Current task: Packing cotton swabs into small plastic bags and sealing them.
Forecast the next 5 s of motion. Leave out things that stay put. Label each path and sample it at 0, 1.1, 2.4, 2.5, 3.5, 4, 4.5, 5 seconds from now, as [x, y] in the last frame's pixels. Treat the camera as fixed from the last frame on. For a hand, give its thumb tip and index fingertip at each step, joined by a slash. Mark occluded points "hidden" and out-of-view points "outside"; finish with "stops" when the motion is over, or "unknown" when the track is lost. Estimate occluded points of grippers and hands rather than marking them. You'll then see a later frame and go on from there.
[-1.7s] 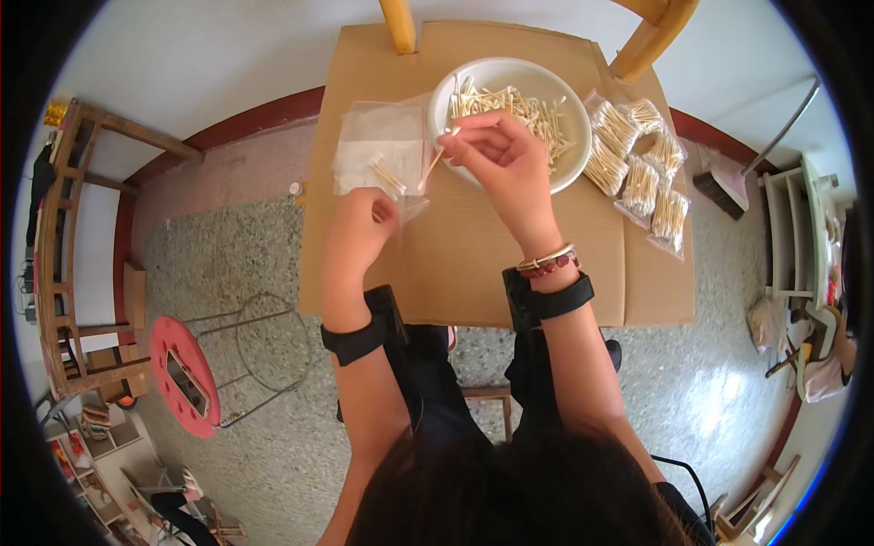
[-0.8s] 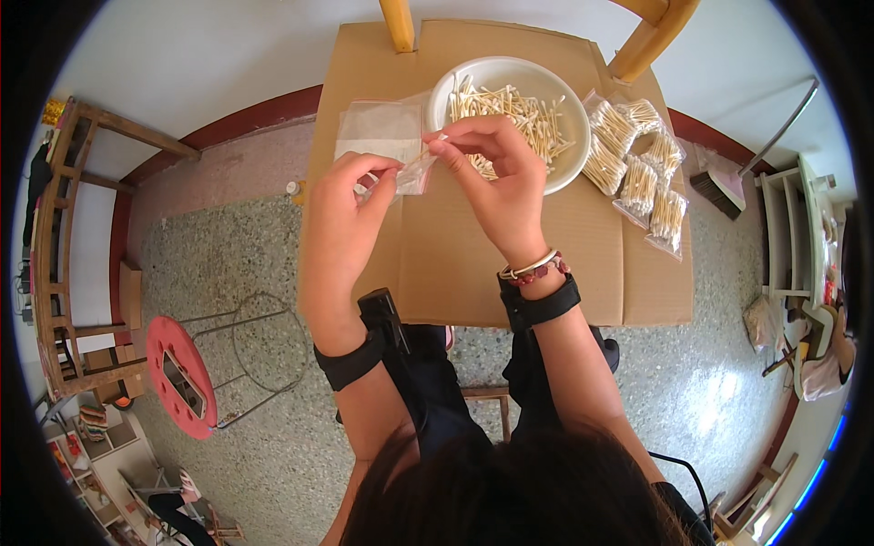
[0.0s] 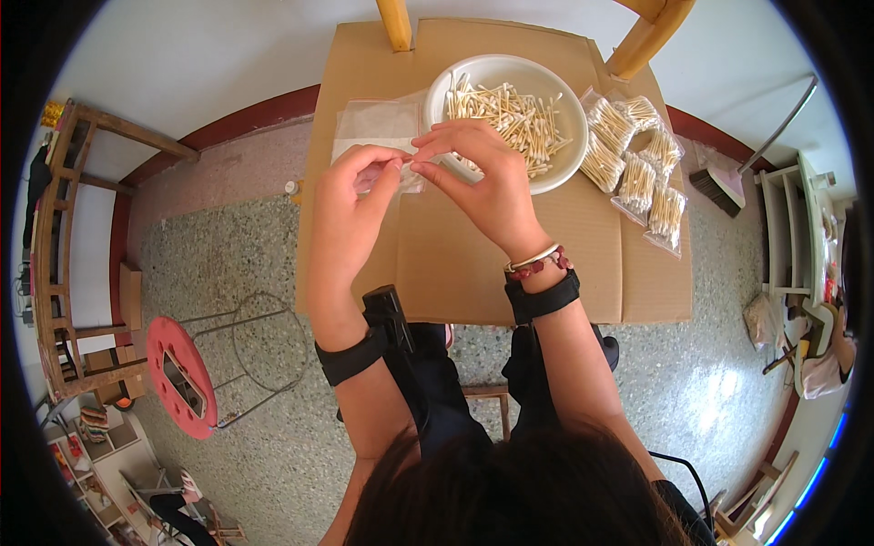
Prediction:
small clear zip bag with a few swabs: [393, 177] [404, 198] [410, 213] [411, 213] [433, 223] stops
wooden cotton swab: hidden hidden hidden hidden [508, 104] [469, 119] [443, 118] [449, 122]
left hand: [396, 163]/[402, 160] [396, 222]/[392, 209] [409, 204]/[400, 199] [410, 204]/[400, 199] [434, 159]/[427, 148] [455, 143]/[451, 116] [456, 122]/[451, 110] [443, 134]/[435, 125]
right hand: [424, 165]/[426, 152] [489, 146]/[491, 144] [469, 160]/[474, 160] [470, 160]/[474, 160] [499, 114]/[506, 91] [466, 131]/[467, 108] [461, 129]/[459, 104] [472, 119]/[461, 119]

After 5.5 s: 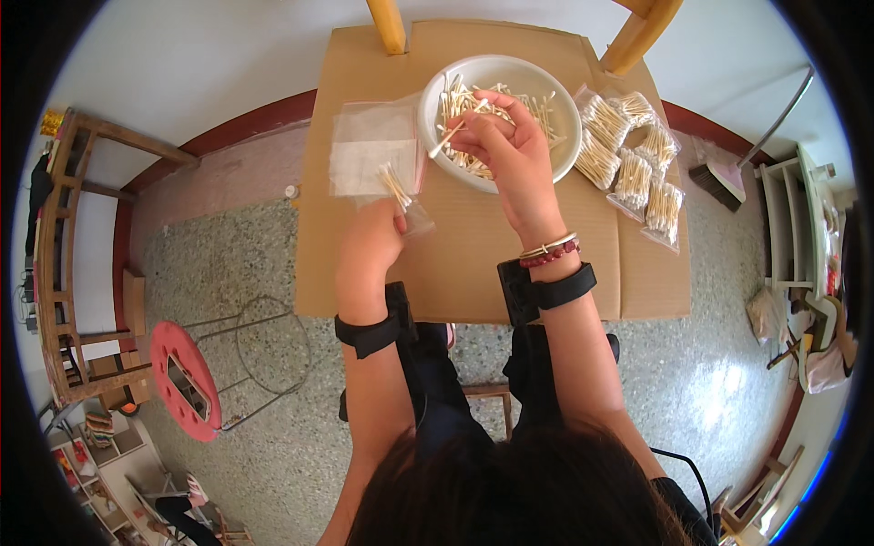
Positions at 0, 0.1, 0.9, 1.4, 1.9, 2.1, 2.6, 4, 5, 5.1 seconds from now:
small clear zip bag with a few swabs: [403, 202] [413, 192] [400, 170] [403, 171] [406, 174] [406, 173] [391, 165] [421, 226] stops
wooden cotton swab: [456, 130] [464, 139] [415, 154] [410, 151] hidden hidden hidden hidden hidden hidden
left hand: [402, 243]/[394, 228] [403, 231]/[400, 221] [390, 165]/[386, 157] [396, 159]/[393, 153] [396, 156]/[397, 151] [397, 157]/[398, 152] [355, 153]/[355, 142] [424, 149]/[423, 143] [424, 247]/[427, 239] [439, 254]/[442, 246]
right hand: [477, 114]/[476, 102] [474, 123]/[476, 103] [429, 150]/[428, 133] [424, 161]/[432, 149] [423, 169]/[426, 155] [420, 173]/[422, 158] [445, 149]/[438, 128] [462, 161]/[451, 155] [498, 189]/[486, 184] [498, 190]/[485, 186]

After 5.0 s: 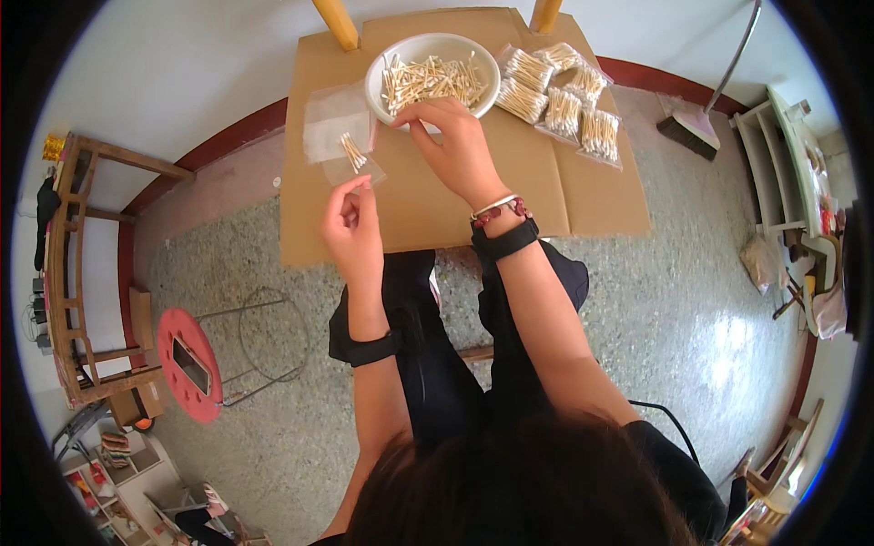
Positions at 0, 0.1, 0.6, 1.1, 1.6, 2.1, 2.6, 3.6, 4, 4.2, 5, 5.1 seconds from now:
wooden cotton swab: hidden hidden hidden hidden hidden hidden hidden [412, 83] [426, 77] [422, 88] [419, 83] [432, 79]
left hand: [366, 183]/[369, 178] [378, 186]/[380, 180] [381, 105]/[383, 98] [384, 107]/[386, 102] [397, 111]/[400, 104] [404, 118]/[408, 109] [401, 117]/[405, 109] [404, 86]/[411, 78] [418, 92]/[403, 77] [426, 102]/[419, 86] [412, 91]/[408, 82] [406, 104]/[394, 91]
right hand: [415, 126]/[405, 123] [415, 126]/[404, 125] [401, 123]/[396, 118] [396, 121]/[396, 121] [420, 118]/[441, 120] [423, 120]/[434, 131] [453, 96]/[442, 83] [417, 91]/[413, 89] [431, 80]/[432, 83] [430, 89]/[440, 85] [431, 82]/[427, 84] [442, 76]/[440, 79]

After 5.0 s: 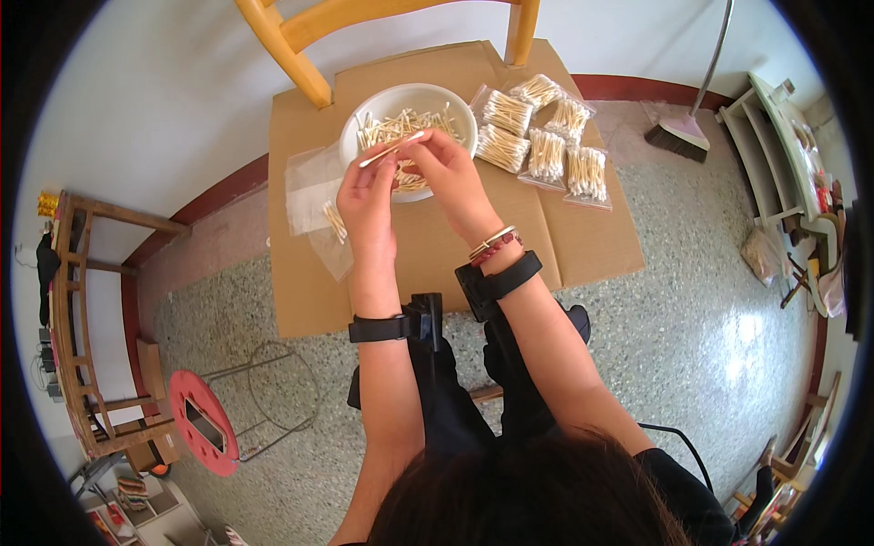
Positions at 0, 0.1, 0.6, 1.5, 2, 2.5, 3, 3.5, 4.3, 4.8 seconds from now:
small clear zip bag with a few swabs: [333, 239] [333, 239] [342, 231] [323, 223] [322, 221] [322, 222] [326, 223] [324, 223] [354, 226] [364, 240]
wooden cotton swab: [392, 149] [405, 144] [405, 146] [337, 193] [336, 194] [330, 202] hidden hidden hidden hidden
left hand: [385, 158]/[381, 147] [382, 171]/[369, 157] [352, 259]/[345, 251] [329, 218]/[327, 211] [329, 214]/[329, 209] [324, 211]/[325, 206] [320, 208]/[323, 201] [319, 208]/[323, 202] [367, 247]/[360, 231] [359, 195]/[354, 188]
right hand: [403, 148]/[400, 149] [415, 139]/[413, 142] [409, 142]/[416, 129] [342, 190]/[348, 174] [345, 188]/[349, 173] [342, 200]/[341, 186] [343, 208]/[342, 196] [337, 220]/[343, 208] [405, 181]/[408, 182] [389, 165]/[396, 163]

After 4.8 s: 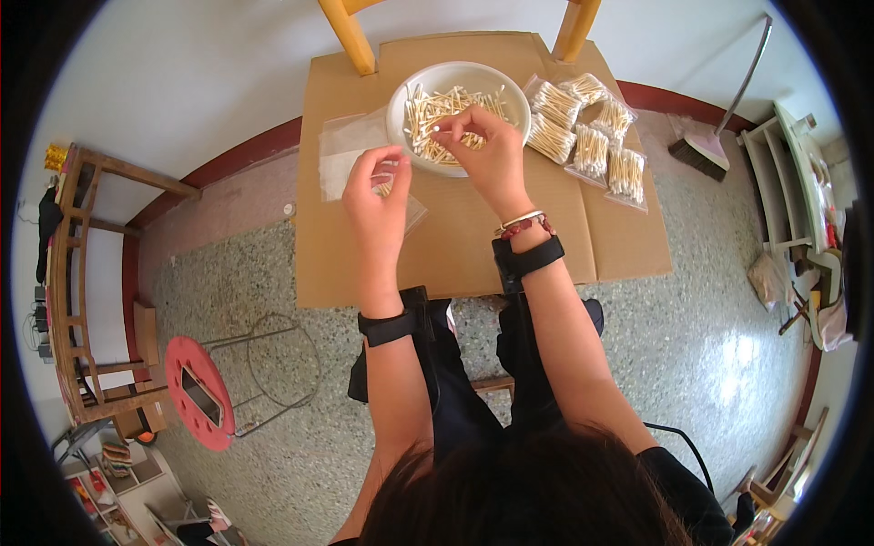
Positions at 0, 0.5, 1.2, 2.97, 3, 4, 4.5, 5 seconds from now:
small clear zip bag with a few swabs: [407, 209] [407, 209] hidden [388, 192] [387, 191] [376, 177] stops
wooden cotton swab: [434, 130] [415, 136] [416, 142] [422, 145] [423, 145] [388, 161] hidden hidden
left hand: [407, 164]/[401, 157] [414, 143]/[408, 133] [420, 153]/[412, 137] [406, 223]/[407, 209] [406, 218]/[407, 205] [380, 170]/[371, 152] [375, 166]/[364, 145] [382, 168]/[370, 145]
right hand: [443, 137]/[451, 136] [427, 140]/[433, 129] [423, 148]/[426, 137] [430, 134]/[433, 113] [429, 135]/[432, 116] [405, 166]/[404, 154] [402, 168]/[400, 156] [392, 191]/[397, 172]

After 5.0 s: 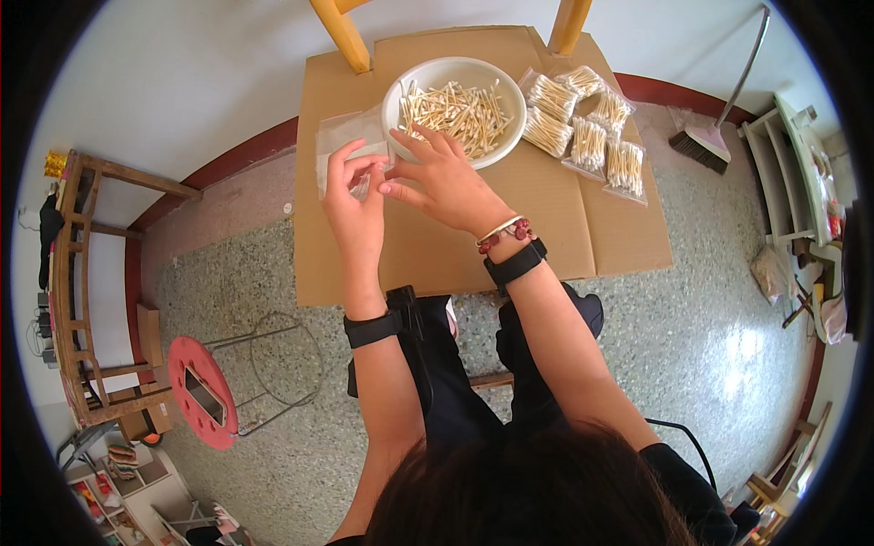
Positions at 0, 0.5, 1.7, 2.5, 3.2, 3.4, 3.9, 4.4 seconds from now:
small clear zip bag with a few swabs: [371, 172] [383, 192] [355, 215] [355, 215] [355, 215] [355, 215] [375, 205] [381, 187]
wooden cotton swab: hidden hidden [424, 133] [417, 124] [393, 133] [399, 132] [435, 122] [406, 147]
left hand: [376, 166]/[363, 143] [380, 181]/[375, 170] [408, 155]/[404, 145] [401, 133]/[396, 124] [399, 135]/[391, 125] [402, 135]/[395, 124] [413, 224]/[393, 210] [387, 192]/[388, 186]
right hand: [386, 188]/[392, 170] [440, 136]/[445, 136] [433, 132]/[434, 106] [426, 131]/[421, 123] [414, 137]/[414, 124] [418, 134]/[416, 125] [441, 116]/[443, 117] [411, 140]/[419, 123]

